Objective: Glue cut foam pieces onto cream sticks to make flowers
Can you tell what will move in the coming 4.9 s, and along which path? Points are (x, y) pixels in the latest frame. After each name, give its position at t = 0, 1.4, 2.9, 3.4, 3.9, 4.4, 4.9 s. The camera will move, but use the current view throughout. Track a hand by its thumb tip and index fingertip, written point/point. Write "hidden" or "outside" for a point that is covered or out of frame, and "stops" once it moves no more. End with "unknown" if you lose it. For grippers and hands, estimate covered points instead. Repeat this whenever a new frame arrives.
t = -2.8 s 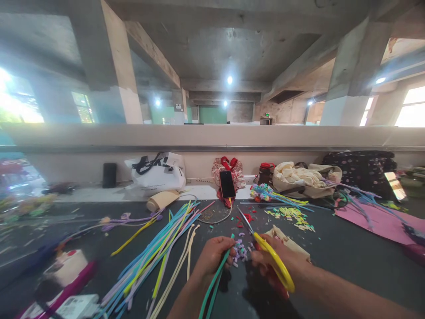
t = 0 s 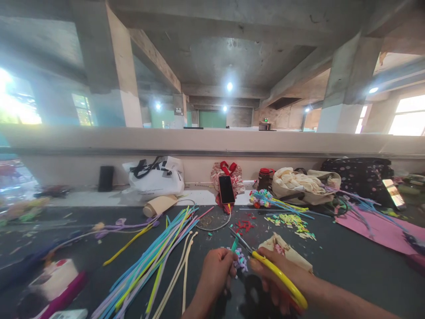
yellow and red handled scissors: (264, 263) (263, 263) (256, 267) (256, 266) (247, 248) (248, 241) (254, 231)
bunch of green foam strips: (231, 258) (219, 283) (217, 285) (217, 287) (217, 299) (224, 289) (229, 279)
left hand: (238, 250)/(238, 263) (234, 252)/(235, 264) (233, 254)/(233, 267) (233, 253)/(236, 262) (242, 259)/(241, 278) (243, 255)/(241, 280) (241, 260)/(246, 271)
right hand: (251, 263)/(250, 262) (251, 264)/(259, 283) (243, 268)/(250, 279) (247, 268)/(251, 273) (235, 253)/(235, 240) (239, 252)/(235, 239) (242, 238)/(241, 227)

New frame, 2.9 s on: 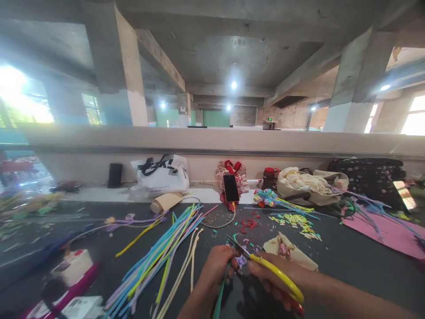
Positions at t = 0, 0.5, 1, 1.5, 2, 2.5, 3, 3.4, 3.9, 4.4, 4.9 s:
yellow and red handled scissors: (262, 264) (261, 263) (252, 245) (254, 238) (259, 229) (279, 252) (269, 257) (266, 255) (270, 259) (262, 262) (267, 260)
bunch of green foam strips: (223, 280) (223, 282) (223, 293) (230, 283) (235, 275) (226, 271) (229, 275) (227, 278) stops
left hand: (238, 251)/(238, 263) (238, 250)/(241, 259) (248, 256)/(246, 273) (248, 252)/(246, 276) (246, 256)/(252, 267) (237, 248)/(242, 253) (241, 253)/(246, 260) (240, 255)/(245, 263) (239, 250)/(241, 257) stops
right hand: (249, 265)/(255, 275) (252, 264)/(256, 270) (241, 250)/(240, 237) (245, 249)/(240, 236) (247, 235)/(246, 225) (264, 253)/(269, 267) (256, 257)/(263, 278) (254, 253)/(261, 267) (257, 255)/(266, 276) (250, 260)/(255, 275) (255, 260)/(260, 271)

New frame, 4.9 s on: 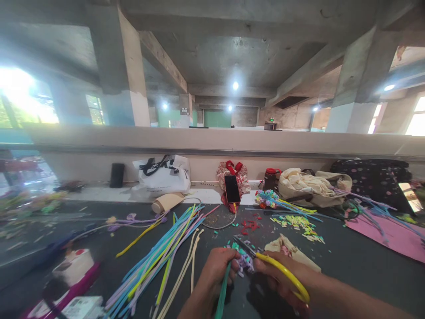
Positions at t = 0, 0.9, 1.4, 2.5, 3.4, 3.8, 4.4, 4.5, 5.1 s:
yellow and red handled scissors: (268, 262) (266, 274) (262, 241) (277, 248) (275, 265) (273, 263) (272, 260) (270, 260) (273, 266)
bunch of green foam strips: (226, 278) (226, 281) (234, 281) (232, 269) (235, 271) (235, 270) (232, 284) (233, 279) (232, 278)
left hand: (240, 252)/(242, 259) (241, 256)/(242, 265) (249, 251)/(246, 239) (241, 252)/(246, 260) (249, 255)/(250, 267) (248, 255)/(250, 266) (245, 263)/(248, 274) (243, 264)/(247, 274) (241, 261)/(247, 267)
right hand: (256, 262)/(261, 274) (255, 273)/(257, 280) (248, 247)/(250, 251) (264, 245)/(267, 264) (261, 264)/(266, 280) unknown

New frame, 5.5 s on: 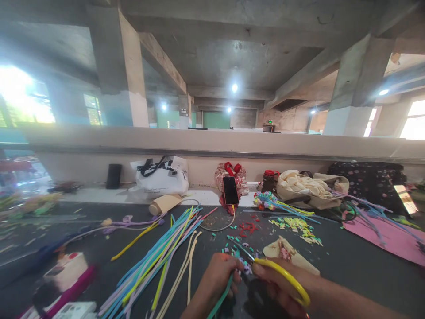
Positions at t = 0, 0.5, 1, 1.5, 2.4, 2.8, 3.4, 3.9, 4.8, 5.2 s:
yellow and red handled scissors: (268, 268) (274, 269) (268, 273) (273, 256) (262, 234) (283, 256) (280, 268) (275, 272) (269, 265) (274, 262)
bunch of green foam strips: (228, 285) (228, 283) (228, 285) (233, 283) (237, 282) (231, 273) (235, 256) (237, 260) (229, 279) (228, 276)
left hand: (240, 266)/(244, 272) (237, 261)/(242, 268) (236, 263)/(243, 268) (244, 263)/(249, 271) (249, 269)/(255, 280) (242, 259)/(248, 269) (240, 255)/(245, 268) (244, 262)/(249, 273) (242, 265)/(246, 275) (239, 261)/(243, 269)
right hand: (254, 264)/(260, 283) (260, 265)/(264, 287) (255, 269)/(261, 291) (257, 261)/(262, 265) (249, 241)/(250, 233) (271, 255)/(273, 272) (267, 267)/(268, 281) (260, 274)/(264, 280) (257, 266)/(260, 275) (259, 258)/(268, 281)

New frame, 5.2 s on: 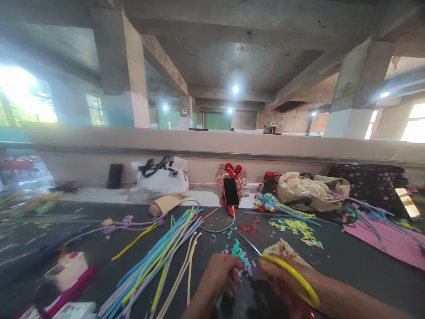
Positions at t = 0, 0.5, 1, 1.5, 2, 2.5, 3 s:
yellow and red handled scissors: (274, 265) (271, 272) (269, 266) (268, 274) (269, 273) (257, 252) (260, 240)
bunch of green foam strips: (228, 278) (228, 281) (227, 279) (227, 277) (227, 278) (234, 283) (240, 270)
left hand: (239, 263)/(244, 271) (243, 267)/(247, 275) (240, 264)/(243, 273) (238, 264)/(245, 270) (240, 259)/(243, 268) (250, 269)/(252, 284) (250, 265)/(254, 278)
right hand: (259, 260)/(268, 284) (257, 267)/(266, 289) (257, 263)/(262, 280) (254, 272)/(260, 296) (256, 274)/(260, 283) (244, 260)/(243, 248) (248, 246)/(248, 238)

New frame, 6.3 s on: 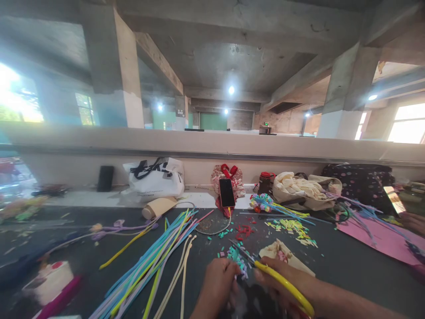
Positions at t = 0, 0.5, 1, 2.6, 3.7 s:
yellow and red handled scissors: (268, 273) (265, 269) (268, 278) (265, 249) (254, 257)
bunch of green foam strips: (232, 267) (232, 267) (233, 267) (233, 286) hidden
right hand: (255, 272)/(257, 282) (254, 270)/(261, 282) (253, 280)/(258, 291) (251, 260)/(253, 254) (242, 269)/(242, 263)

